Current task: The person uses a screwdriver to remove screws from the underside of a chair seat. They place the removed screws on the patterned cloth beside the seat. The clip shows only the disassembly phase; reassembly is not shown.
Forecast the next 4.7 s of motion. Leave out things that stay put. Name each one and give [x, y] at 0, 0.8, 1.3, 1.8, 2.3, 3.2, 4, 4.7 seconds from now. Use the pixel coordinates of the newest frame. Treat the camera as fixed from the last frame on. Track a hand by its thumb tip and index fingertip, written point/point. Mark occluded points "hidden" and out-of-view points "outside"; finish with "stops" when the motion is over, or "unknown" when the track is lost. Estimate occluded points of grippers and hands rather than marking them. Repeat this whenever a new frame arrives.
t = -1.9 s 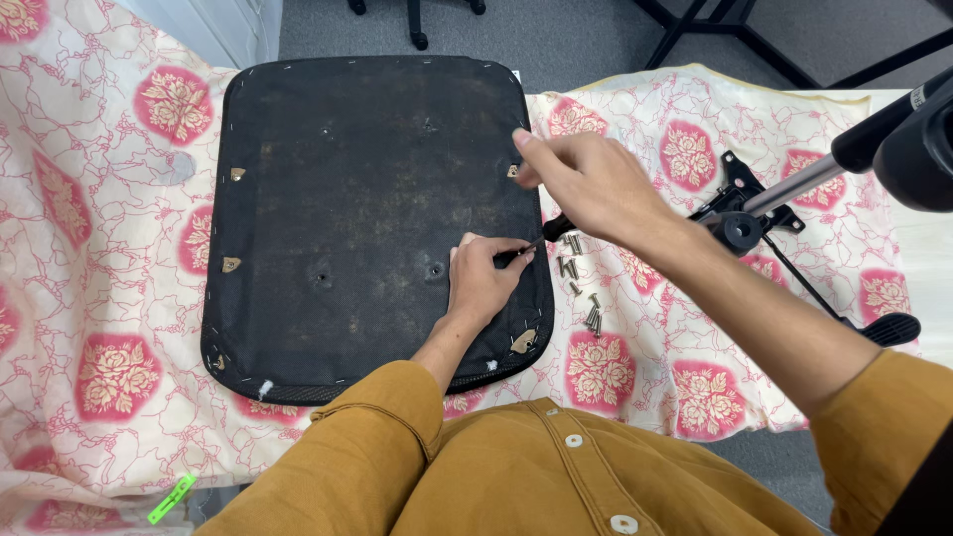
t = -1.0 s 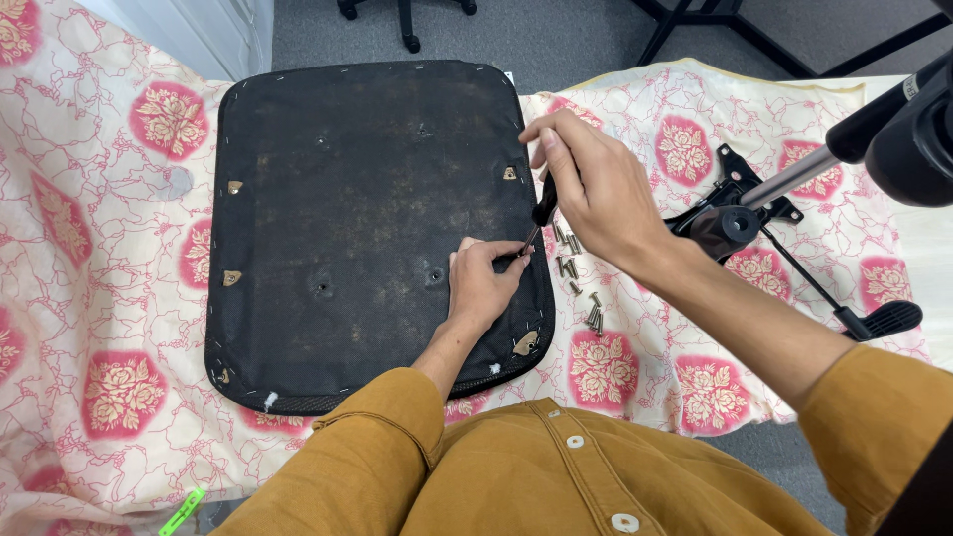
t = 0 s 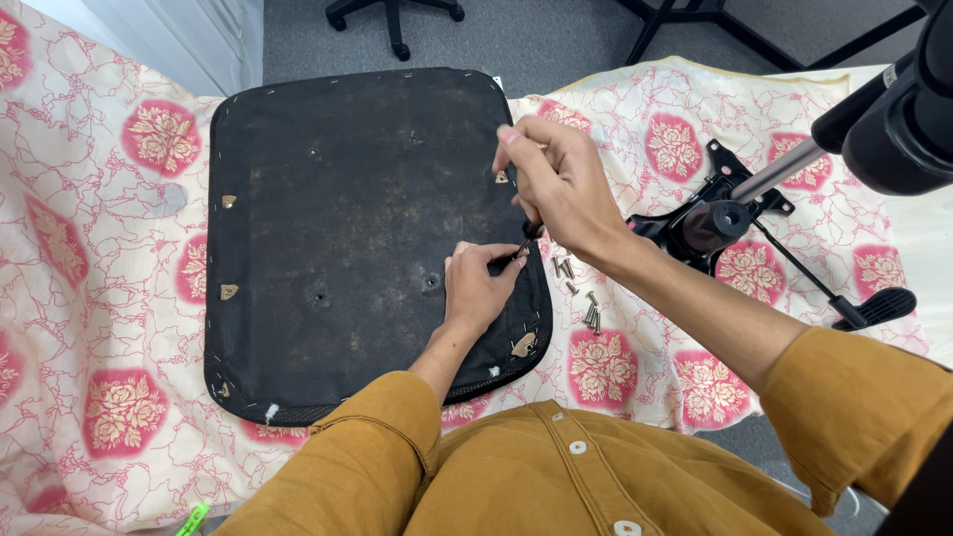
right hand: [509, 134]/[503, 174] [507, 122]/[529, 154] [505, 172]/[522, 146] [548, 221]/[535, 207] [520, 205]/[556, 194] [524, 192]/[563, 206] [559, 229]/[542, 211] [556, 222]/[541, 199]

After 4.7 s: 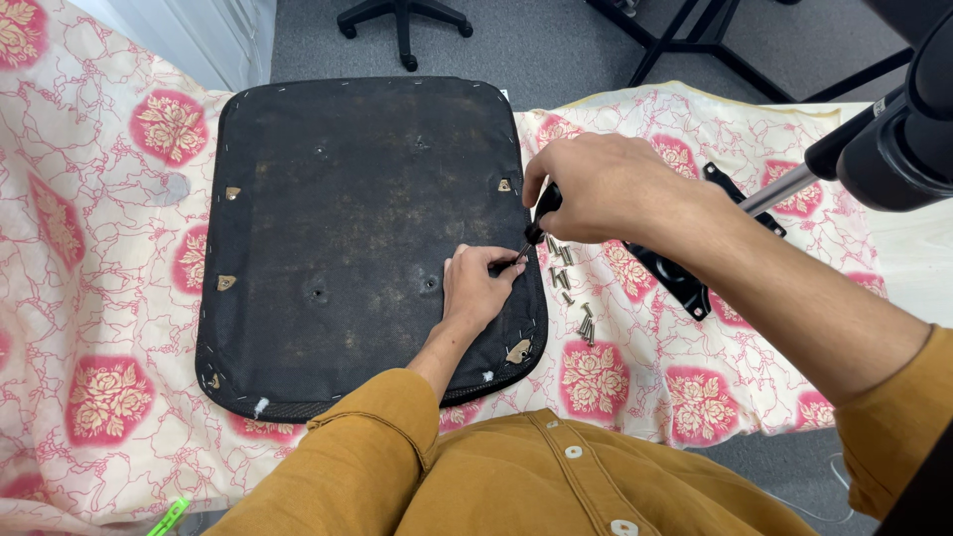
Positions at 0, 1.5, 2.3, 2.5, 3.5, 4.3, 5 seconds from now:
right hand: [558, 228]/[543, 205] [552, 201]/[543, 196] [565, 229]/[541, 224] [542, 223]/[540, 218] [537, 212]/[549, 209] [596, 221]/[552, 214] [518, 171]/[593, 220]

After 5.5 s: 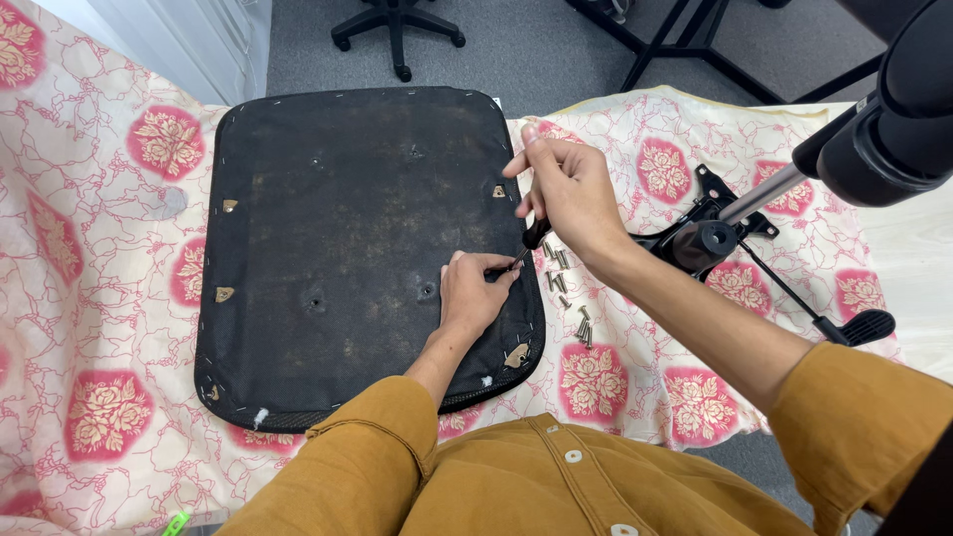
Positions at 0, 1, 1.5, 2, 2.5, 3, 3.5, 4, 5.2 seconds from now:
black-handled screwdriver: [536, 232] [510, 232] [516, 233] [528, 225] [532, 235] [535, 234] [529, 233] [531, 224] [540, 235]
right hand: [532, 130]/[510, 182] [491, 188]/[506, 191] [489, 193]/[521, 196] [520, 244]/[538, 199] [544, 227]/[538, 220] [551, 238]/[532, 214] [521, 211]/[533, 206] [525, 213]/[517, 194] [561, 240]/[544, 229]

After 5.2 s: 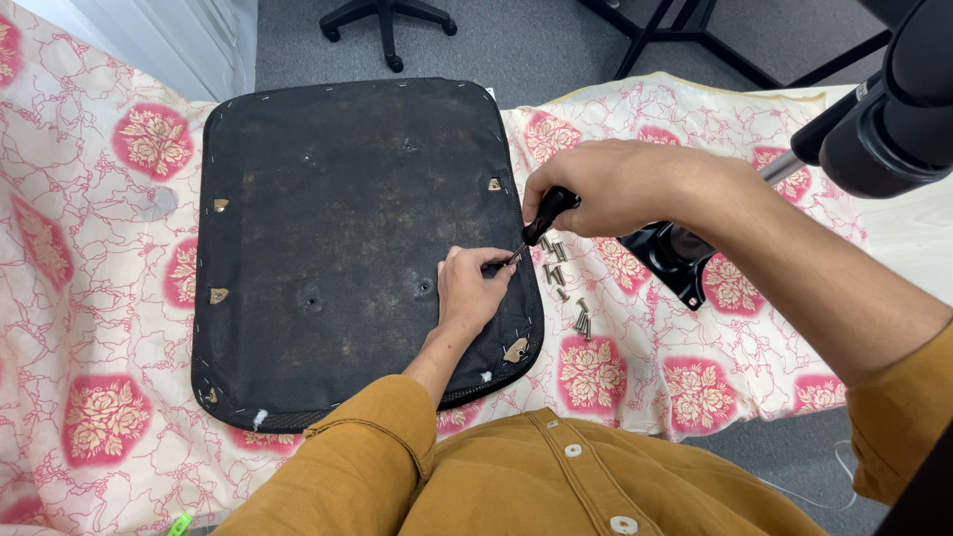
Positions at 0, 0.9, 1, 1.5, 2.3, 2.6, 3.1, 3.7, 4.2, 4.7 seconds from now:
right hand: [560, 231]/[542, 220] [552, 239]/[536, 211] [570, 234]/[541, 219] [517, 205]/[542, 217] [555, 232]/[538, 222] [541, 218]/[535, 222] [544, 236]/[542, 196] [522, 212]/[553, 221] [549, 240]/[529, 211] [540, 213]/[528, 204]

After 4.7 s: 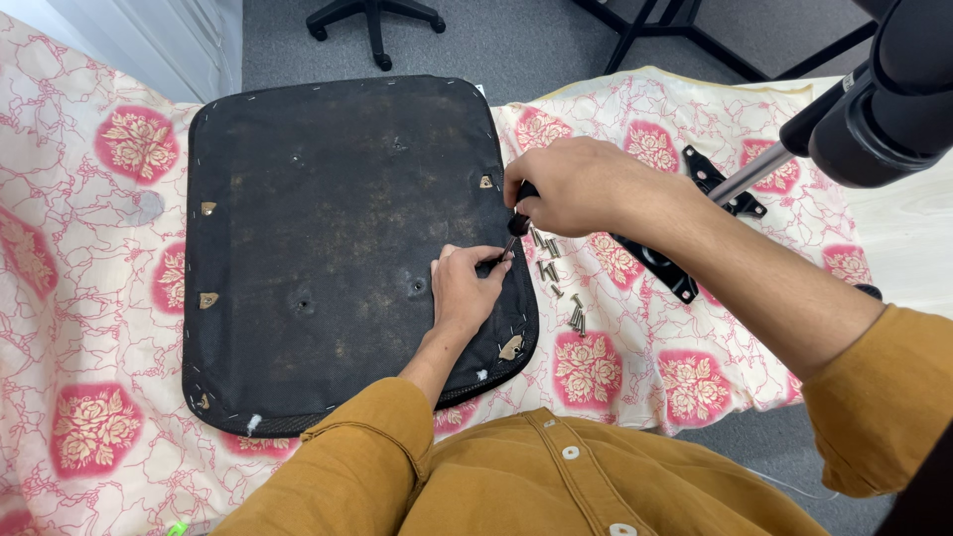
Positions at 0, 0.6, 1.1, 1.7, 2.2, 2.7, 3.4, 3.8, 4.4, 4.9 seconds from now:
black-handled screwdriver: [520, 220] [516, 219] [527, 221] [524, 222] [520, 234] [520, 225] [519, 228] [523, 222] [511, 239] [517, 239]
right hand: [532, 211]/[520, 202] [545, 212]/[519, 193] [517, 187]/[557, 206] [549, 219]/[531, 206] [508, 193]/[561, 218] [547, 230]/[521, 189] [514, 196]/[558, 213] [551, 210]/[529, 191] [500, 222]/[522, 215] [478, 186]/[560, 231]

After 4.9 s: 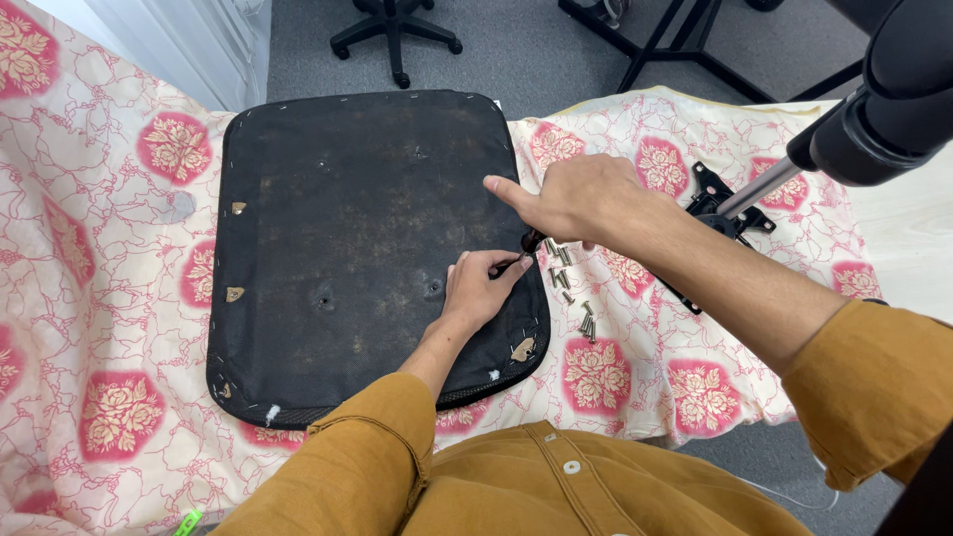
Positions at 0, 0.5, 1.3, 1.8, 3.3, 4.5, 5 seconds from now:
black-handled screwdriver: [532, 240] [541, 229] [555, 225] [542, 229] [532, 235] [531, 240] [523, 252]
small metal screw: [526, 258] [527, 257] [525, 262] [525, 264] [521, 266] [512, 276] [515, 274]
left hand: [528, 264]/[518, 260] [531, 262]/[521, 258] [528, 271]/[522, 260] [526, 267]/[522, 258] [520, 271]/[523, 260] [521, 285]/[509, 268] [515, 279]/[514, 266]
right hand: [496, 188]/[573, 234] [570, 114]/[536, 165] [541, 149]/[588, 197] [525, 245]/[532, 218] [548, 227]/[538, 225] [544, 239]/[539, 228] [489, 222]/[550, 257]

